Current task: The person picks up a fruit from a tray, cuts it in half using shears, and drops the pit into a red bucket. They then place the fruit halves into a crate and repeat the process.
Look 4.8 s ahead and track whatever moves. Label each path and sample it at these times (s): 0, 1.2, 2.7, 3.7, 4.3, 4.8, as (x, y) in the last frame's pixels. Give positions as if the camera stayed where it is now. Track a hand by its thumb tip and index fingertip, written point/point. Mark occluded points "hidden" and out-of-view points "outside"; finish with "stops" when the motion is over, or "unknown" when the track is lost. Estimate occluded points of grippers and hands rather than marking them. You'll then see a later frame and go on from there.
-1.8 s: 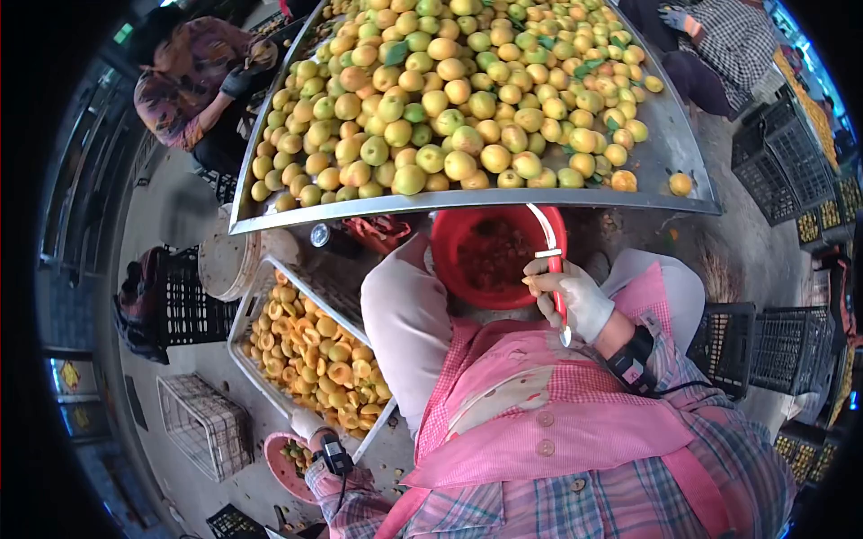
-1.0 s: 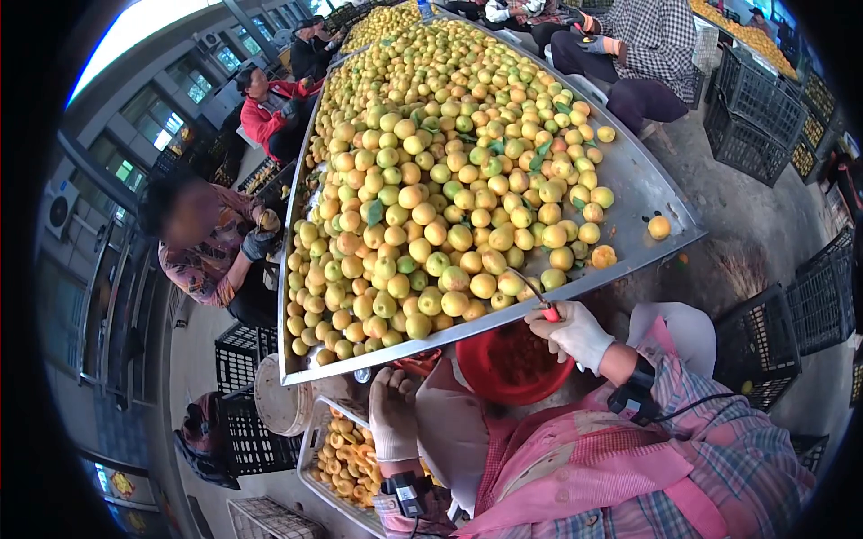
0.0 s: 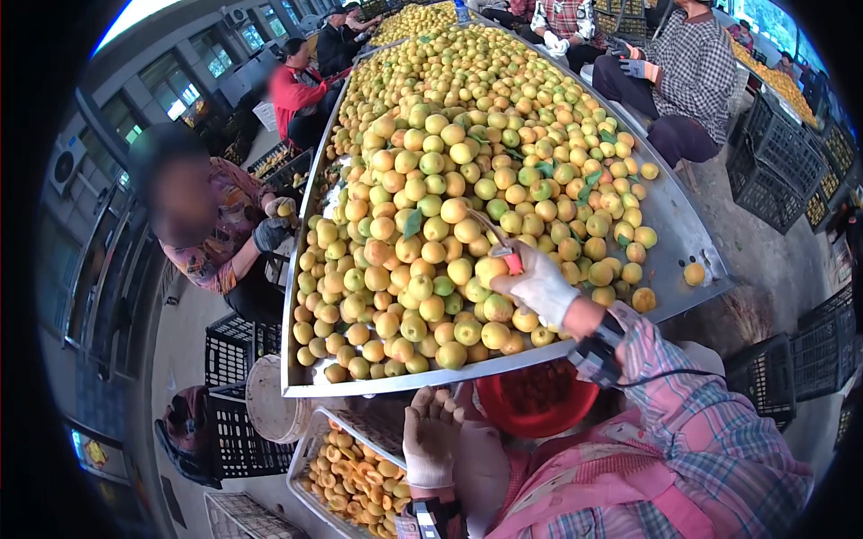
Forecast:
curved knife with red handle: (508, 255) (611, 413) (636, 436) (625, 415) (619, 414) (607, 421)
yellow-green apricot: (491, 272) (575, 431) (594, 438) (580, 422) (578, 413) (563, 408)
left hand: (408, 407)/(430, 387) (592, 455)/(566, 401) (605, 467)/(590, 407) (590, 445)/(572, 394) (595, 434)/(563, 385) (585, 423)/(545, 383)
right hand: (495, 283)/(493, 260) (617, 418)/(610, 421) (641, 436)/(641, 457) (626, 426)/(630, 415) (622, 420)/(624, 423) (612, 414)/(610, 440)

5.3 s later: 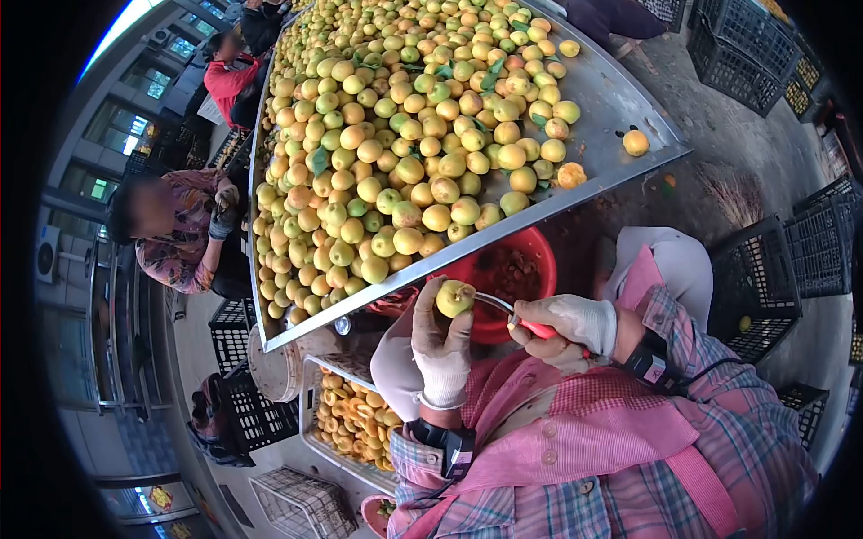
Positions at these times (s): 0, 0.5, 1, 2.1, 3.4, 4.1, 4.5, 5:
curved knife with red handle: (516, 318) (509, 319) (529, 287) (506, 281) (498, 304) stops
yellow-green apricot: (454, 299) (456, 299) (472, 302) (488, 317) (462, 296) (473, 295) stops
left hand: (470, 312)/(440, 281) (475, 306)/(441, 287) (485, 311)/(458, 289) (492, 336)/(478, 296) (471, 305)/(466, 278) (483, 306)/(470, 275) (468, 306)/(472, 277) (468, 304)/(471, 279)
right hand: (520, 305)/(523, 343) (517, 305)/(517, 340) (532, 279)/(525, 316) (509, 310)/(500, 300) (501, 318)/(487, 270) stops

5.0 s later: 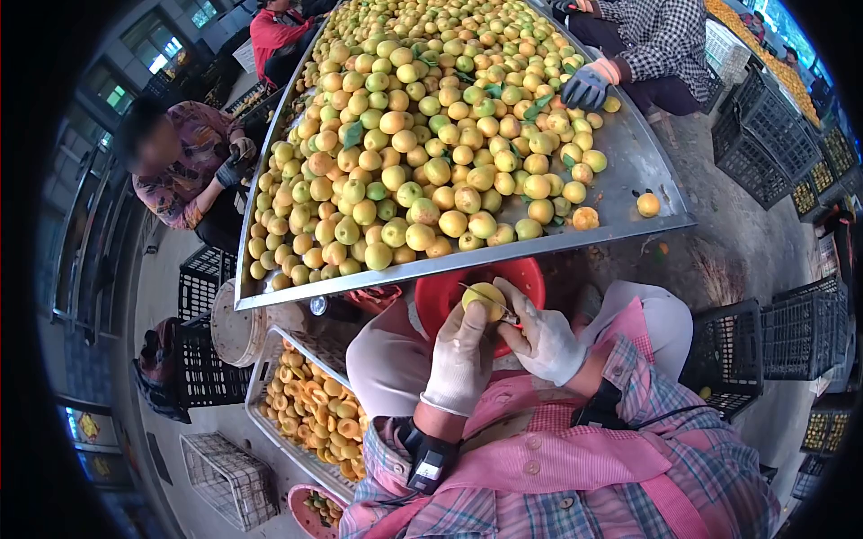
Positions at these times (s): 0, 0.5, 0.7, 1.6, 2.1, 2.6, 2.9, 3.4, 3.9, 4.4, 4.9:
curved knife with red handle: (508, 315) (512, 320) (514, 323) hidden hidden hidden hidden (482, 344) (492, 335) (476, 362) (515, 361)
yellow-green apricot: (483, 303) (485, 309) (484, 310) (490, 339) (493, 338) (491, 343) (488, 342) (491, 349) (483, 340) (444, 370) (329, 427)
left hand: (484, 307)/(484, 287) (507, 322)/(486, 290) (507, 323)/(475, 291) (513, 345)/(493, 322) (510, 345)/(492, 322) (498, 353)/(492, 333) (501, 354)/(493, 330) (497, 364)/(494, 350) (482, 353)/(481, 340) (443, 381)/(462, 368) (329, 417)/(333, 410)
right hand: (506, 329)/(504, 276) (508, 330)/(503, 280) (507, 333)/(500, 283) (502, 372)/(468, 320) (502, 369)/(474, 320) (496, 367)/(476, 324) (492, 366)/(475, 327) (499, 368)/(485, 333) (496, 363)/(481, 322) (468, 377)/(443, 330) (506, 347)/(482, 344)

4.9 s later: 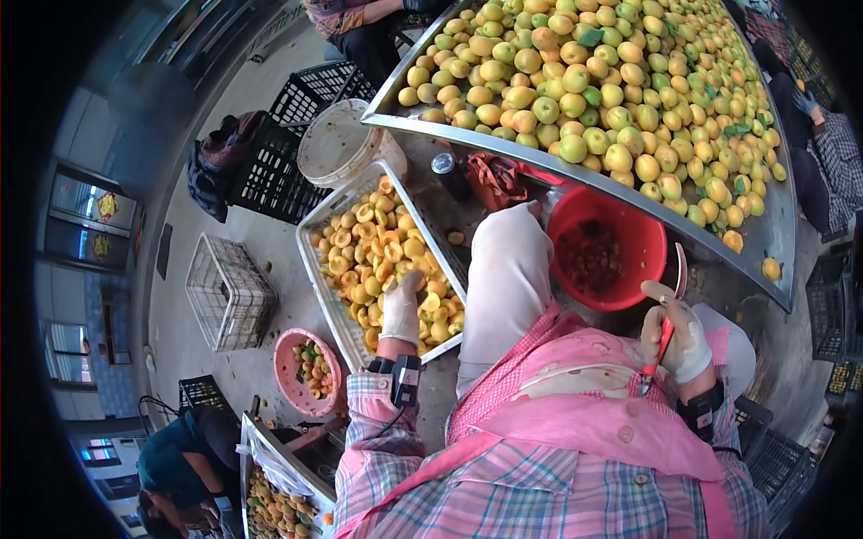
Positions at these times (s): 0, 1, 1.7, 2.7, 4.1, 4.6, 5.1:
curved knife with red handle: (670, 317) (696, 260) (791, 293) (761, 295) (755, 290) (682, 263) (663, 259)
yellow-green apricot: (407, 286) (669, 278) (684, 284) (675, 312) (667, 332) (574, 285) (471, 238)
left hand: (417, 276)/(421, 270) (670, 297)/(679, 265) (698, 303)/(692, 274) (688, 333)/(690, 314) (681, 323)/(679, 320) (667, 252)/(667, 249) (478, 243)/(483, 216)
right hand: (675, 299)/(646, 284) (683, 271)/(687, 255) (777, 268)/(765, 282) (729, 286)/(730, 286) (735, 270)/(726, 296) (663, 263)/(660, 242) (645, 260)/(640, 251)

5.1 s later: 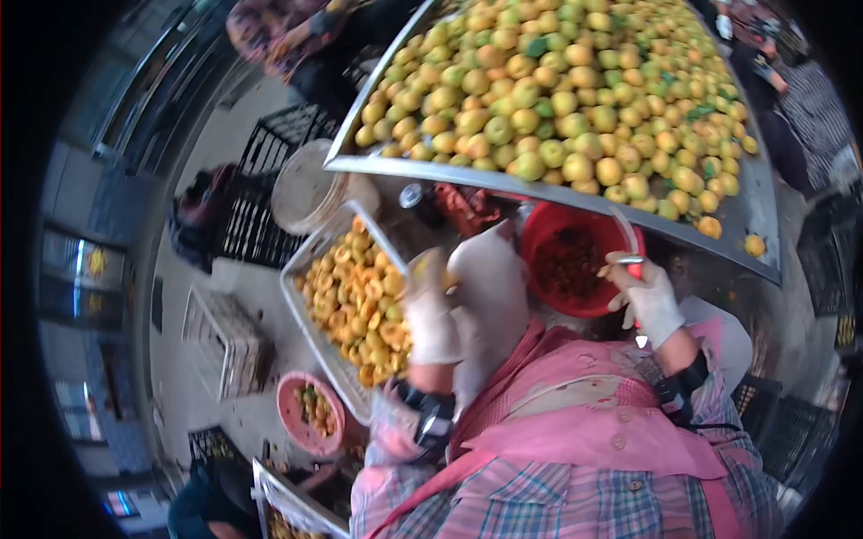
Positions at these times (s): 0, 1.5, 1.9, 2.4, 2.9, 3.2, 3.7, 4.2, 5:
curved knife with red handle: (634, 264) (608, 104) (636, 103) (615, 94) (589, 103) (591, 106) (587, 106) (621, 102) (711, 196)
yellow-orange apricot: hidden hidden hidden hidden hidden hidden hidden (609, 113) (685, 187)
left hand: (442, 279)/(443, 253) (548, 200)/(563, 200) (539, 204)/(556, 200) (547, 204)/(562, 201) (551, 204)/(565, 201) (558, 208)/(571, 203) (561, 203)/(575, 201) (562, 203)/(575, 201) (656, 195)/(649, 186)
right hand: (615, 268)/(610, 259) (612, 108)/(610, 108) (634, 118)/(633, 119) (613, 96)/(615, 96) (594, 115)/(586, 107) (593, 121)/(586, 112) (594, 125)/(588, 116) (614, 120)/(607, 109) (693, 207)/(686, 168)

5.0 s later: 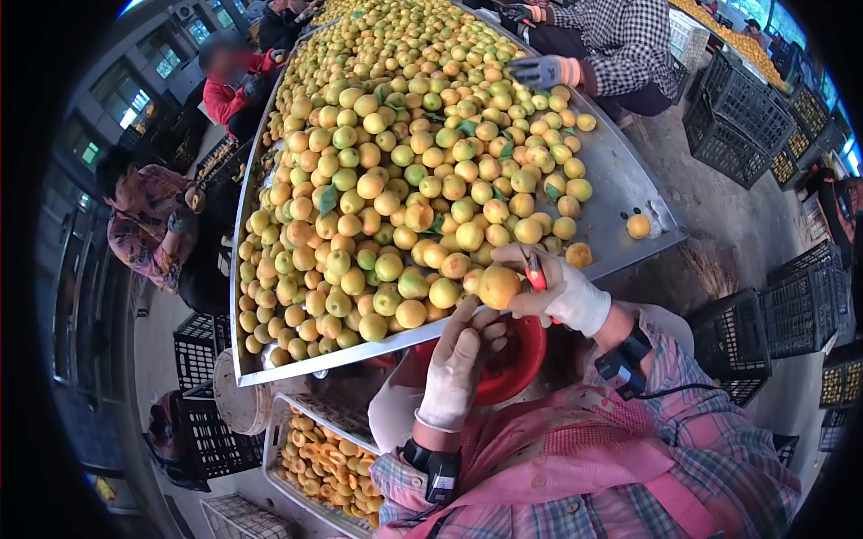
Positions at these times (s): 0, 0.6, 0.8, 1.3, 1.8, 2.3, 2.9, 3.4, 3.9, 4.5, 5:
curved knife with red handle: (534, 274) (587, 294) (638, 286) (558, 370) (538, 380) (542, 377) (576, 320) (574, 351) (547, 378) (553, 388) (554, 385)
yellow-orange apricot: (500, 287) (469, 371) (484, 385) (504, 390) (518, 400) (524, 400) (500, 374) (516, 374) (512, 380) (522, 382) (526, 383)
left hand: (464, 332)/(471, 300) (451, 390)/(471, 334) (482, 413)/(487, 342) (519, 430)/(508, 356) (533, 438)/(518, 373) (546, 436)/(527, 369) (510, 399)/(504, 344) (512, 396)/(518, 347) (503, 402)/(515, 346) (513, 406)/(524, 350) (515, 409)/(532, 352)
right hand: (515, 306)/(496, 260) (574, 310)/(572, 300) (630, 286)/(631, 272) (549, 389)/(552, 366) (538, 391)/(534, 361) (538, 395)/(533, 355) (572, 332)/(566, 318) (564, 365)/(565, 360) (542, 398)/(555, 379) (547, 403)/(567, 384) (548, 404)/(565, 384)

